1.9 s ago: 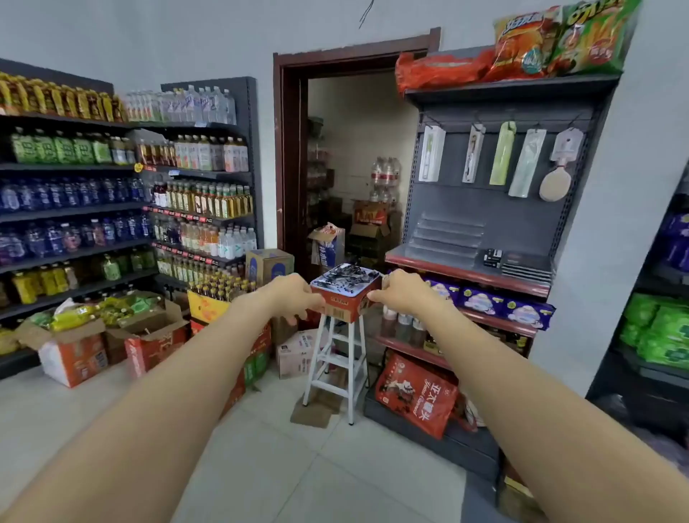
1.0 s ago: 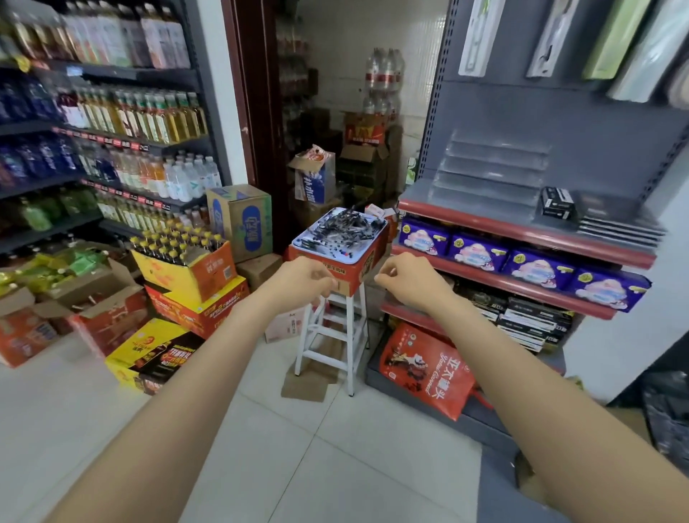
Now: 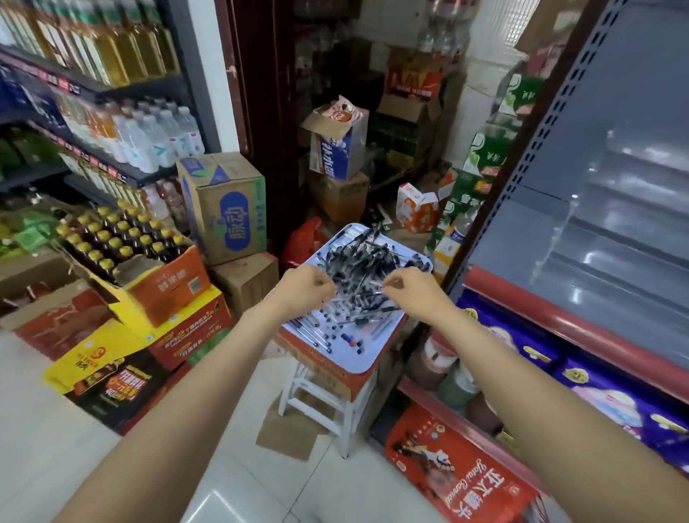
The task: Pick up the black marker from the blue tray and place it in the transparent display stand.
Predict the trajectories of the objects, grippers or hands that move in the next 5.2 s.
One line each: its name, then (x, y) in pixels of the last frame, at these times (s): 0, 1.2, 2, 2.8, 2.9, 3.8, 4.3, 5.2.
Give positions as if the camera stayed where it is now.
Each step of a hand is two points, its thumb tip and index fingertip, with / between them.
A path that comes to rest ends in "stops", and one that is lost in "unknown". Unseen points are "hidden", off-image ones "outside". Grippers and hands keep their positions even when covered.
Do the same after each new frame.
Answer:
black capped pen: hidden hidden (376, 174) outside outside outside outside outside
black capped pen: hidden hidden (416, 205) outside outside outside outside outside
left hand: (330, 286)/(329, 297) (369, 238)/(364, 244) (381, 183)/(380, 178) outside outside outside outside outside
right hand: (384, 285)/(379, 289) (394, 254)/(392, 249) (411, 190)/(410, 185) outside outside outside outside outside

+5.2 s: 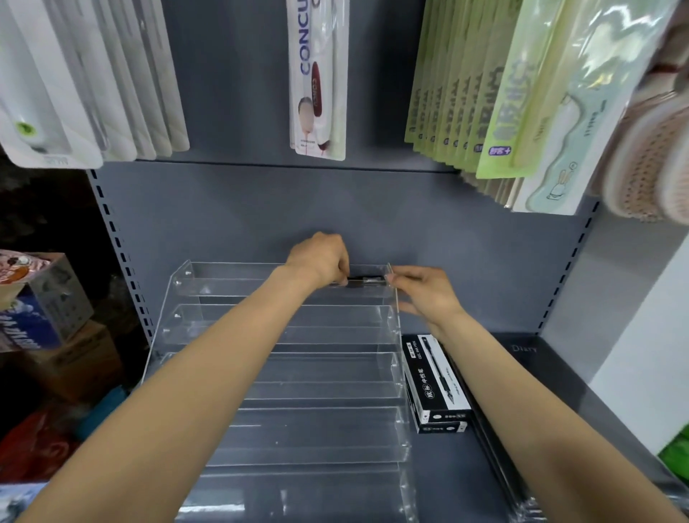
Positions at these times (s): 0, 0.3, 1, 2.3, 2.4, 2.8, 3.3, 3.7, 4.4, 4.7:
black capped pen: (353, 280) (357, 278) (316, 302) hidden hidden hidden hidden hidden hidden hidden
black pen with clear cap: hidden hidden hidden hidden hidden outside outside outside (222, 336) (279, 273)
black pen with clear cap: hidden hidden hidden hidden hidden (4, 515) outside outside (270, 362) (308, 298)
left hand: (344, 283)/(348, 274) (344, 275)/(345, 272) (69, 406)/(82, 403) outside outside outside outside outside (216, 368)/(217, 364) (273, 300)/(276, 300)
right hand: (386, 277)/(385, 269) (386, 275)/(386, 267) (121, 407)/(104, 398) outside outside outside/(3, 513) outside outside (294, 359)/(295, 356) (347, 301)/(348, 293)

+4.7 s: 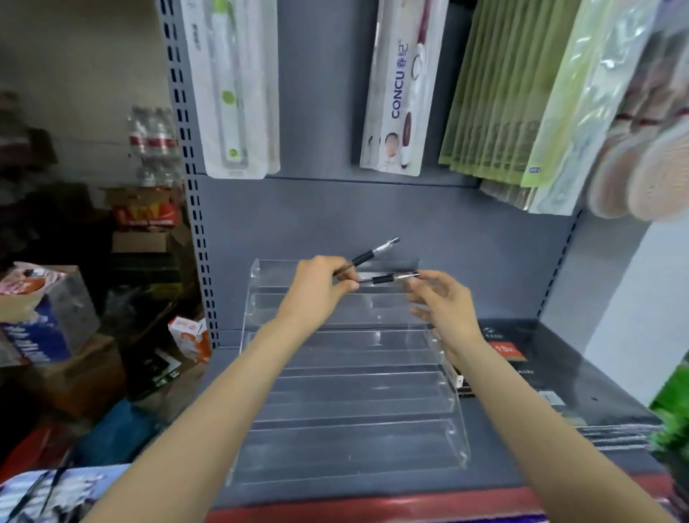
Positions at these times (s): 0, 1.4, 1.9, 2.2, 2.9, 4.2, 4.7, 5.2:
black pen with clear cap: (356, 261) (388, 260) (389, 272) (391, 273) (390, 276) hidden hidden hidden
black pen with clear cap: (378, 280) (396, 276) (396, 276) (396, 276) (396, 276) hidden hidden hidden
black pen with clear cap: outside outside outside outside outside outside outside (12, 507)
left hand: (354, 281)/(355, 281) (381, 256)/(380, 274) (387, 265)/(384, 267) (391, 269)/(387, 275) (361, 258)/(348, 268) outside outside outside
right hand: (411, 280)/(410, 275) (415, 279)/(418, 266) (416, 279)/(419, 267) (416, 280)/(420, 267) (417, 279)/(421, 267) outside (38, 519)/(40, 517) (29, 489)/(47, 487)

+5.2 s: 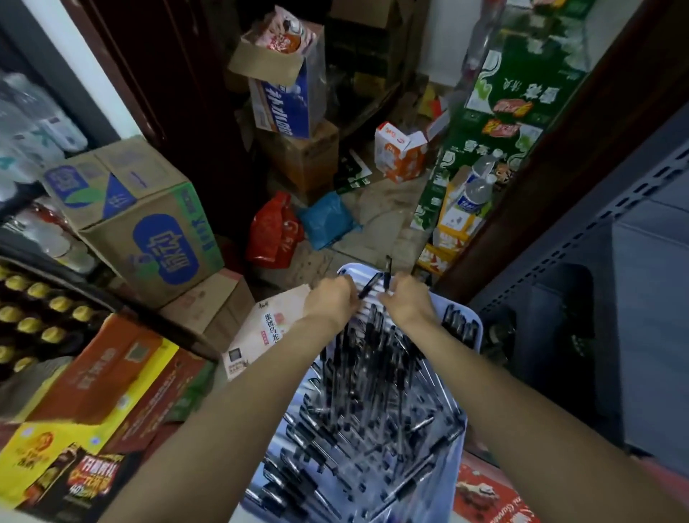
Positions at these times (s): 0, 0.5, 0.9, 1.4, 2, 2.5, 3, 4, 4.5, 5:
black pen with clear cap: (361, 294) (357, 268) (437, 228) outside outside outside outside outside outside outside
black pen with clear cap: (385, 285) (395, 260) (501, 230) outside outside outside outside stops
left hand: (351, 297)/(345, 301) (354, 275)/(356, 281) (463, 257)/(448, 251) outside outside outside outside outside outside outside
right hand: (380, 290)/(390, 294) (391, 268)/(395, 268) (474, 239)/(474, 237) outside unknown

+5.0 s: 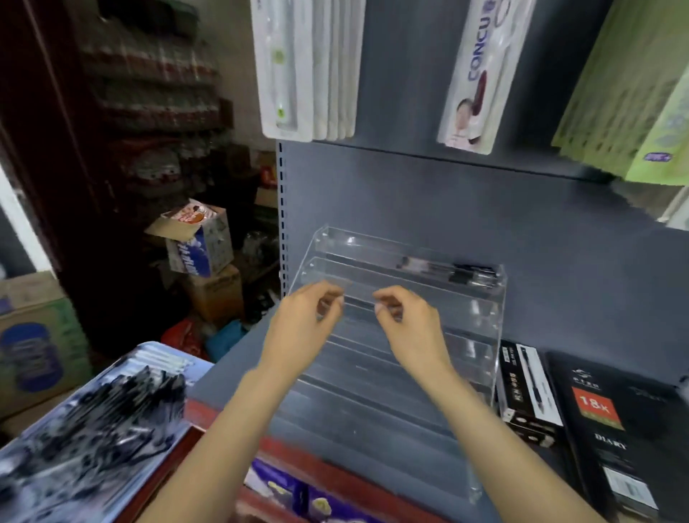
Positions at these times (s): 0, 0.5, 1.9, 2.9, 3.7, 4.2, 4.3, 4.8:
black pen with clear cap: hidden hidden (120, 361) (103, 320) (351, 263) (438, 246) stops
black pen with clear cap: hidden hidden (140, 381) (133, 339) (390, 278) (453, 264) (454, 264) (461, 268)
left hand: (339, 298)/(343, 293) (78, 376)/(87, 378) (110, 365)/(109, 366) (103, 320)/(105, 326) (357, 275)/(359, 275) (437, 257)/(431, 258) (437, 258)/(432, 259) (441, 255)/(425, 260)
right hand: (378, 304)/(370, 296) (116, 367)/(118, 364) (127, 369)/(145, 370) (128, 320)/(126, 325) (431, 332)/(430, 325) (493, 295)/(520, 282) (490, 291)/(517, 280) (493, 295)/(498, 279)

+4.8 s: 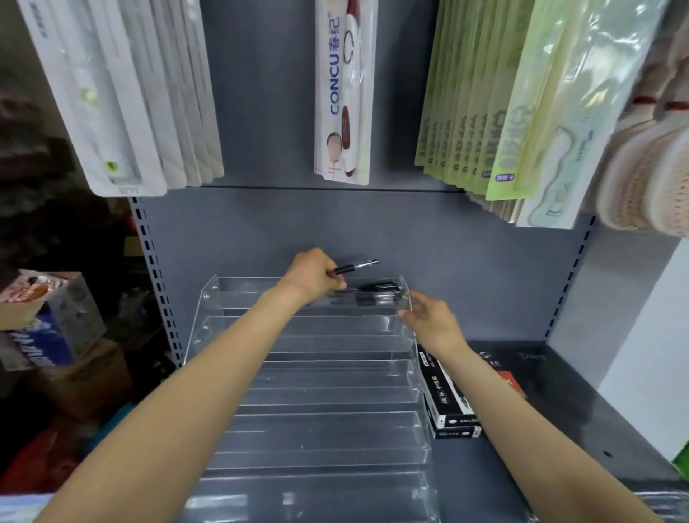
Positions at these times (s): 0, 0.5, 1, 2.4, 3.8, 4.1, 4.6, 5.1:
black pen with clear cap: (339, 271) (317, 272) (355, 280) (370, 287) hidden hidden hidden hidden
left hand: (344, 283)/(331, 292) (324, 284)/(307, 281) (350, 277)/(357, 274) (359, 285)/(370, 279) outside outside outside outside
right hand: (401, 310)/(400, 293) (400, 310)/(403, 292) (400, 311)/(404, 291) (399, 314)/(404, 291) outside outside outside outside

